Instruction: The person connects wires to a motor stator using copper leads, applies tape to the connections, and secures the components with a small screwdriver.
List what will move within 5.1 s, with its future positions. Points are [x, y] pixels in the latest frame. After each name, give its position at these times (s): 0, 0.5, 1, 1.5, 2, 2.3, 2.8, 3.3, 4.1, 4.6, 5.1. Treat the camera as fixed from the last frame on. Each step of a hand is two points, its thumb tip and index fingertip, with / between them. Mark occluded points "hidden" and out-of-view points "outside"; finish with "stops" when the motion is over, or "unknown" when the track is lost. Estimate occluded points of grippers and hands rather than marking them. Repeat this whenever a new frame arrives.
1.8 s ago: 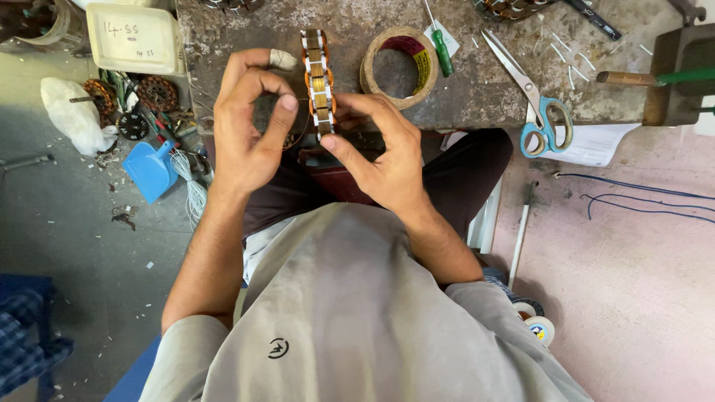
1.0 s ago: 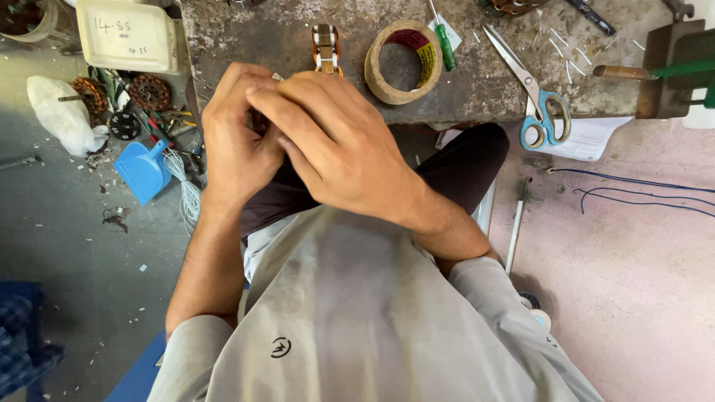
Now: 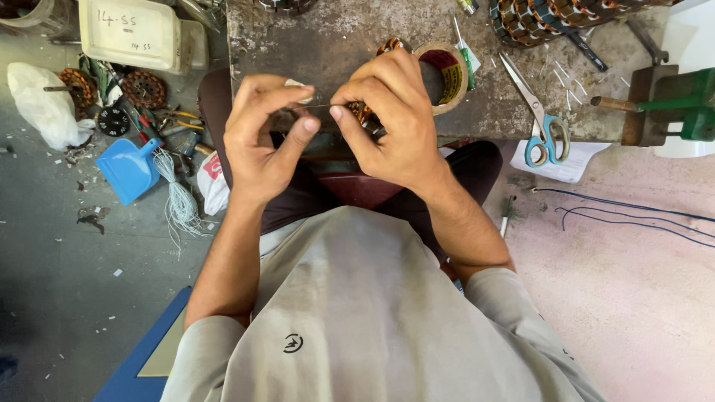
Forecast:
left hand: [315, 115]/[304, 95] [319, 112]/[310, 102] [305, 113]/[299, 110] [304, 119]/[304, 121] [298, 111]/[293, 108] [303, 117]/[291, 110] [310, 116]/[299, 111] [315, 115]/[306, 90] [334, 117]/[340, 117] [359, 120]/[348, 122] [360, 105]/[348, 107]
right hand: [335, 109]/[342, 102] [337, 111]/[344, 105] [333, 116]/[338, 113] [334, 117]/[339, 114] [333, 116]/[338, 114] [335, 116]/[340, 114] [335, 115]/[340, 112] [337, 112]/[345, 107] [394, 115]/[405, 71] [431, 95]/[459, 21] [461, 111]/[492, 23]

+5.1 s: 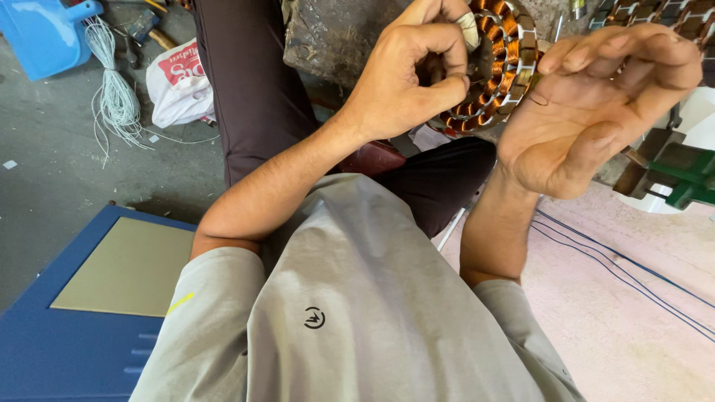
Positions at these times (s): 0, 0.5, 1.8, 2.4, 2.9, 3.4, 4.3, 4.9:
copper-wound motor stator: [492, 67] [484, 71] [511, 78] [506, 77] [504, 85] [494, 91] [488, 87] [486, 90]
thin copper wire: hidden hidden [515, 96] [505, 116] [511, 106] [518, 95] hidden hidden
left hand: [460, 81]/[447, 78] [482, 74]/[471, 70] [475, 131]/[524, 73] [467, 130]/[518, 69] [465, 146]/[520, 66] [457, 152]/[510, 75] [450, 152]/[500, 77] [453, 155]/[502, 78]
right hand: [598, 134]/[669, 53] [510, 96]/[526, 84] [534, 122]/[549, 119] [533, 142]/[538, 147] [491, 102]/[511, 92] [513, 103]/[538, 101] [482, 88]/[511, 73] [470, 82]/[516, 81]

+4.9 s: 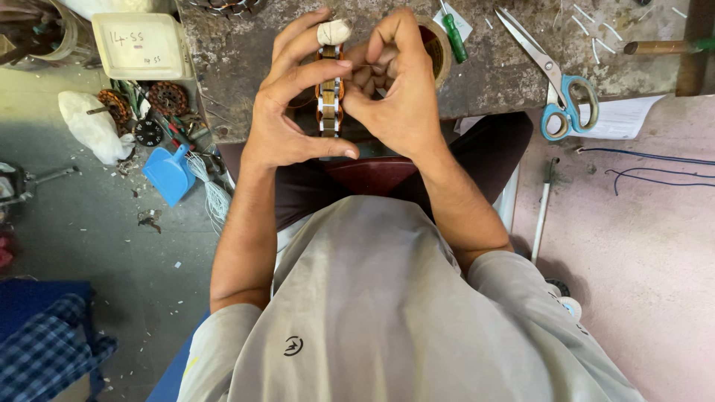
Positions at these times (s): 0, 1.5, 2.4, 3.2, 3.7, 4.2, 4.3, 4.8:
copper-wound motor stator: [330, 94] [327, 83] [350, 76] stops
left hand: [360, 156]/[347, 71] [354, 155]/[333, 57] [337, 151]/[286, 97] [412, 179]/[409, 168] [435, 184]/[435, 173] [429, 169]/[430, 162] [430, 170]/[432, 162] [429, 174]/[433, 171]
right hand: [344, 83]/[376, 59] [457, 111]/[463, 110] [609, 34]/[618, 13] [551, 84]/[572, 74] [457, 176]/[456, 167] [440, 170]/[442, 163] stops

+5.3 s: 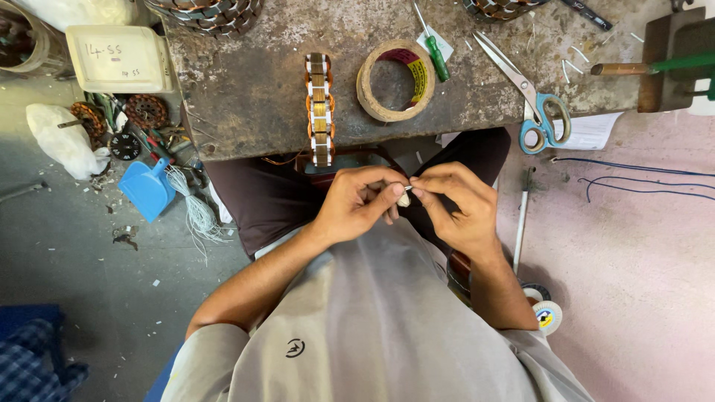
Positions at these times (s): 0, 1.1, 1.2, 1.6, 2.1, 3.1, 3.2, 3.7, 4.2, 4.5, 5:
blue-handled scissors: [528, 92] [528, 92] [528, 92] [529, 89] [550, 155] [492, 195] [493, 195] [510, 173] [506, 163] [501, 162] [497, 163]
short white insulating sleeve: [408, 188] [426, 196] [435, 192] [439, 178] [454, 167] [476, 164] [477, 165] [468, 117] hidden hidden hidden
short white insulating sleeve: [408, 188] [432, 192] [435, 192] [439, 179] [455, 168] [479, 165] [480, 166] [470, 118] hidden hidden hidden
left hand: [404, 188]/[408, 188] [421, 204]/[417, 196] [422, 197]/[419, 195] [423, 181]/[424, 180] [437, 168]/[435, 167] [461, 159]/[460, 159] [463, 160]/[463, 159] [458, 116]/[450, 119] [441, 94]/[466, 66] [445, 84]/[465, 68] [445, 81]/[466, 67]
right hand: [417, 187]/[418, 180] [434, 196]/[436, 176] [457, 184]/[461, 167] [531, 128]/[544, 106] [512, 185]/[531, 163] [430, 247]/[436, 218] [431, 247]/[436, 217] [445, 209]/[452, 197] [449, 191]/[453, 182] [442, 191]/[449, 180] [443, 194]/[448, 177]

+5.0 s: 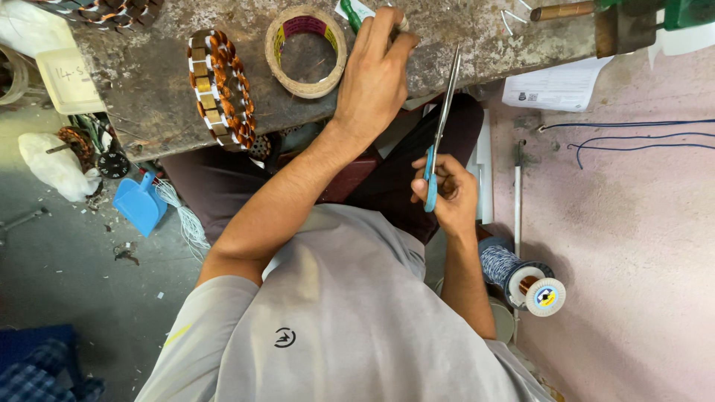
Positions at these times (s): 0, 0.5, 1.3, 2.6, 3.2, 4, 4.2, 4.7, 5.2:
copper-wound motor stator: [221, 90] [221, 90] [221, 90] [221, 90] [221, 90] [211, 91] [213, 90] [206, 90] [193, 88]
blue-handled scissors: [439, 134] [434, 160] [425, 171] [480, 58] stops
short white insulating sleeve: hidden [417, 98] [392, 122] [361, 195] [313, 148] [243, 103] [243, 105] [362, 261] hidden
left hand: [395, 57]/[411, 38] [422, 103]/[419, 89] [401, 125]/[397, 118] [361, 199]/[359, 189] [289, 185]/[278, 178] [232, 145]/[192, 112] [235, 138]/[183, 99] [204, 131]/[169, 89] [206, 136]/[172, 94]
right hand: [407, 175]/[413, 157] [409, 206]/[419, 180] [405, 215]/[417, 190] [367, 196]/[373, 187] [326, 148]/[332, 143] [255, 109]/[262, 101] [253, 108]/[262, 101] [348, 217]/[356, 215] [342, 78]/[358, 62]

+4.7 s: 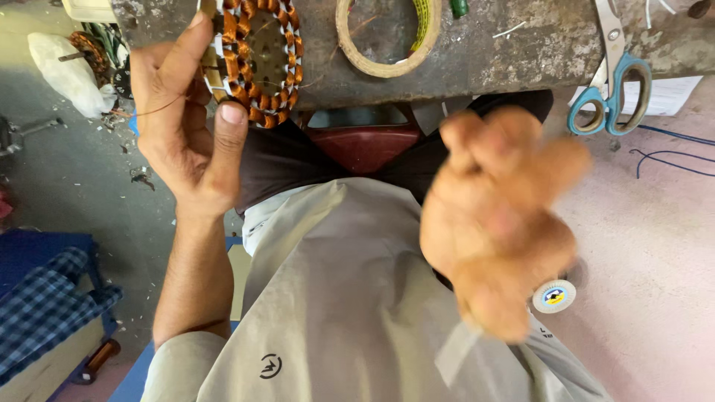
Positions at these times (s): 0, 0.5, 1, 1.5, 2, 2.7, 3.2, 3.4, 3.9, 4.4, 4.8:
copper-wound motor stator: [252, 58] [240, 59] [226, 83] [230, 84] [228, 86] [246, 81] [253, 79] [244, 84] [245, 80] [253, 77] [255, 78]
small green screwdriver: [458, 6] [458, 6] outside [393, 165] [325, 114] [312, 98] [332, 106] [472, 63] [446, 33] stops
short white insulating sleeve: [456, 352] hidden hidden hidden hidden hidden hidden hidden hidden hidden [309, 99]
left hand: [238, 101]/[195, 37] [241, 111]/[200, 48] [235, 122]/[201, 50] [230, 113]/[197, 46] [235, 117]/[207, 44] [263, 124]/[238, 59] [275, 126]/[258, 67] [248, 114]/[229, 47] [237, 120]/[220, 49] [266, 119]/[243, 55] [264, 113]/[242, 46]
right hand: [437, 280]/[446, 277] [437, 63]/[469, 44] [443, 8]/outside [431, 187]/[473, 177] [356, 132]/[378, 115] [342, 109]/[348, 92] [346, 111]/[354, 101] [469, 70]/[488, 55] [482, 207]/[497, 166] outside [326, 95]/[343, 89]

